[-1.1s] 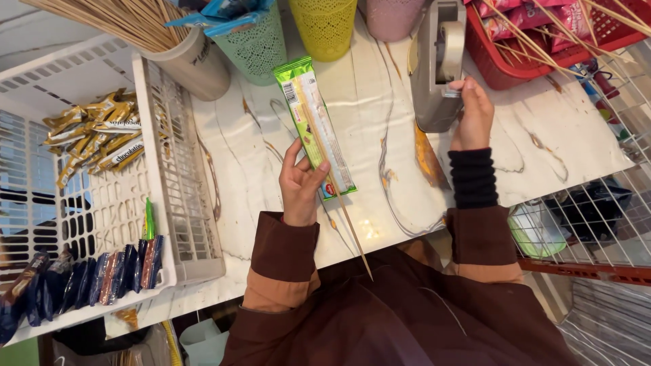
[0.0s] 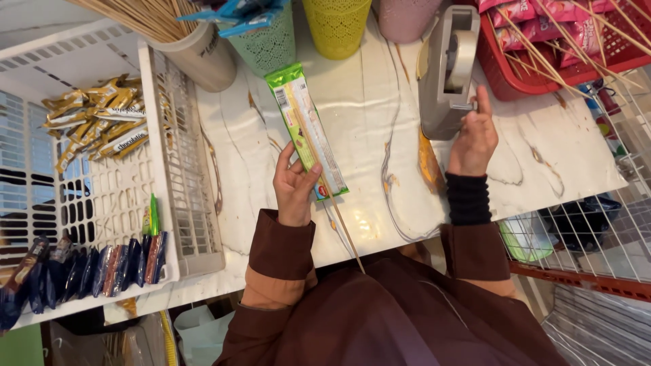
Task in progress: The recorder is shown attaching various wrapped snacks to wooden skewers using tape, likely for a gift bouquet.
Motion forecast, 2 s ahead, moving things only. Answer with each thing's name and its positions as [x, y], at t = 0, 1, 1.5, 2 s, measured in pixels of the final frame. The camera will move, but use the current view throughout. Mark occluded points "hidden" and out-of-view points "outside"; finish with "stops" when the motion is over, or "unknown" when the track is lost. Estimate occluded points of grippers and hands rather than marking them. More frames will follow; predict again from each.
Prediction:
green snack packet with wooden skewer: [306, 132] [304, 131] [296, 127] [293, 128]

